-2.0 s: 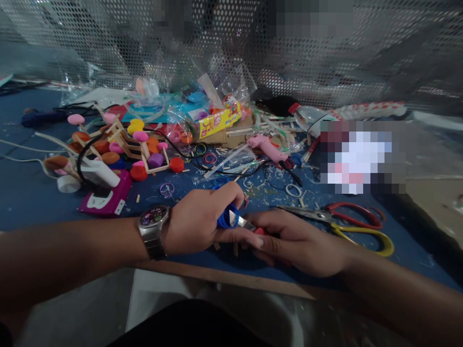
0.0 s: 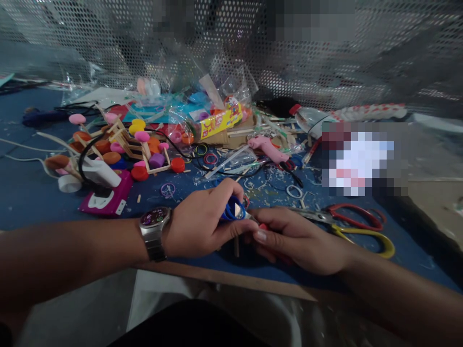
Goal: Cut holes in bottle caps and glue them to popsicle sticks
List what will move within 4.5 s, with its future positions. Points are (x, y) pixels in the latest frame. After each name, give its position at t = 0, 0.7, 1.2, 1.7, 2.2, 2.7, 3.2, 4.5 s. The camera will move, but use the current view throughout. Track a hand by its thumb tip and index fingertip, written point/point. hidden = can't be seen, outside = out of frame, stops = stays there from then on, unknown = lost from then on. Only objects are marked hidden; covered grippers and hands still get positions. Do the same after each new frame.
left hand: (263, 222)/(240, 205) (253, 209)/(241, 191) (264, 231)/(243, 199) (265, 224)/(242, 205) (265, 233)/(243, 200) (266, 230)/(245, 203) (270, 235)/(243, 208) (268, 245)/(250, 199)
right hand: (250, 231)/(259, 247) (251, 224)/(261, 242) (249, 230)/(260, 246) (250, 236)/(257, 249) (250, 232)/(262, 249) (252, 233)/(261, 248) (251, 236)/(250, 250) (254, 233)/(264, 250)

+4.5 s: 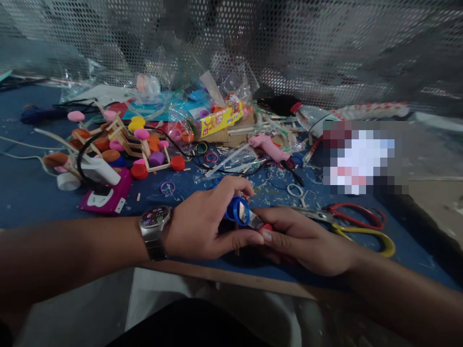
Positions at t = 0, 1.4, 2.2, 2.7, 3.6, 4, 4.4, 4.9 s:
blue bottle cap: (237, 210) (238, 207) (236, 207) (231, 199) (214, 169) (223, 181) (224, 196) (228, 203)
red utility knife: (268, 229) (266, 232) (267, 229) (278, 229) (285, 214) (285, 217) (271, 220) (270, 226)
left hand: (268, 244)/(250, 198) (268, 234)/(247, 202) (265, 227)/(246, 205) (259, 220)/(242, 194) (220, 166)/(225, 166) (225, 176)/(234, 180) (235, 196)/(235, 193) (240, 209)/(239, 203)
right hand: (255, 232)/(264, 249) (250, 237)/(257, 252) (251, 234)/(264, 248) (259, 217)/(261, 233) (267, 179)/(262, 148) (263, 182)/(252, 165) (251, 202)/(239, 198) (254, 198)/(243, 201)

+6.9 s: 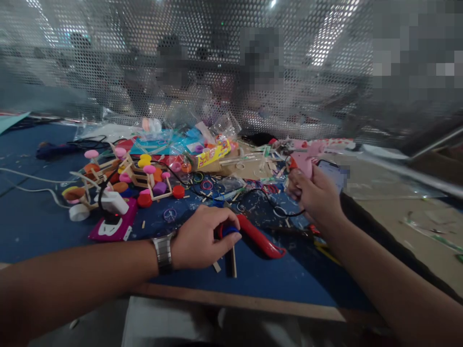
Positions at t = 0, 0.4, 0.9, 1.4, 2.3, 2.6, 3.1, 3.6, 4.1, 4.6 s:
blue bottle cap: (230, 231) (228, 226) (220, 215) (219, 212) (228, 225) (224, 220) (216, 212) (218, 208) (218, 201) (229, 214)
pink hot glue gun: (304, 158) (285, 169) (287, 174) (288, 173) (295, 167) (304, 131) (294, 145) (302, 178) (301, 189) (320, 183)
left hand: (238, 234)/(238, 230) (239, 227)/(236, 226) (231, 215)/(231, 212) (231, 210)/(229, 208) (238, 227)/(237, 224) (233, 219)/(233, 219) (227, 209)/(223, 208) (225, 205)/(229, 208) (219, 197)/(230, 194) (231, 220)/(235, 208)
right hand: (283, 170)/(296, 177) (272, 181)/(286, 185) (282, 191)/(296, 197) (282, 191)/(294, 197) (287, 174)/(283, 180) (287, 136)/(291, 139) (285, 149)/(283, 155) (281, 187)/(277, 186) (277, 197)/(274, 201) (290, 185)/(283, 191)

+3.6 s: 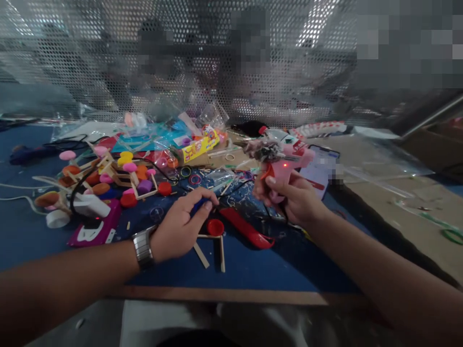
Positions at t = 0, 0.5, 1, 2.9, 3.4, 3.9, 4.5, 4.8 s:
blue bottle cap: (203, 204) (202, 197) (216, 210) (226, 226) (225, 226) (222, 214) (210, 194) (214, 196)
pink hot glue gun: (283, 168) (280, 180) (300, 172) (360, 173) (348, 169) (398, 155) (289, 171) (271, 193)
left hand: (209, 202)/(214, 204) (203, 193)/(215, 189) (218, 216)/(221, 203) (228, 234)/(233, 220) (228, 235)/(233, 221) (223, 222)/(227, 206) (214, 203)/(212, 189) (217, 206)/(213, 190)
right hand: (264, 178)/(262, 177) (259, 190)/(259, 194) (272, 176)/(268, 182) (308, 185)/(354, 173) (303, 185)/(343, 171) (357, 148)/(351, 156) (264, 185)/(269, 190) (255, 214)/(244, 203)

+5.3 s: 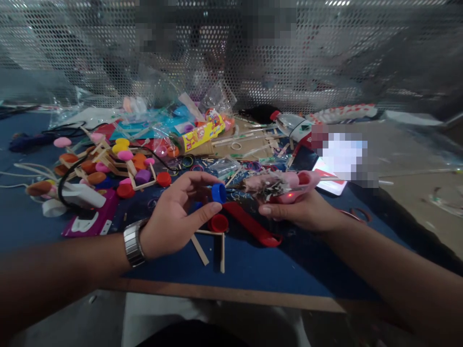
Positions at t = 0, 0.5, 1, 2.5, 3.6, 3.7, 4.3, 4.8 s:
blue bottle cap: (218, 194) (220, 197) (222, 200) stops
left hand: (222, 204)/(217, 182) (224, 207)/(217, 183) (227, 215)/(221, 191) stops
right hand: (255, 210)/(243, 189) (252, 217)/(241, 194) (253, 219)/(242, 198) (250, 219)/(240, 200) (250, 220)/(242, 203) (251, 220)/(242, 203) (251, 220)/(242, 205) (251, 220)/(245, 207)

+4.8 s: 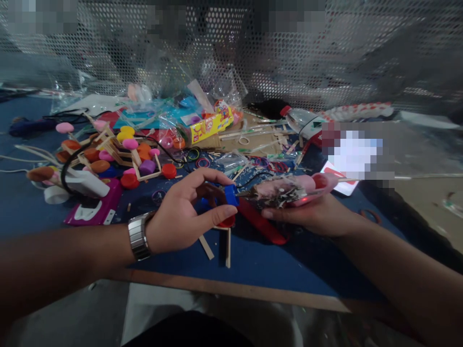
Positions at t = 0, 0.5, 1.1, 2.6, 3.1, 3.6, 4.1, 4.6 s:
blue bottle cap: (231, 195) (230, 194) (229, 192) (228, 188) stops
left hand: (238, 211)/(230, 186) (237, 209)/(229, 184) (236, 207)/(228, 182) (233, 200)/(226, 179) (232, 197)/(226, 177) (231, 196)/(225, 176) stops

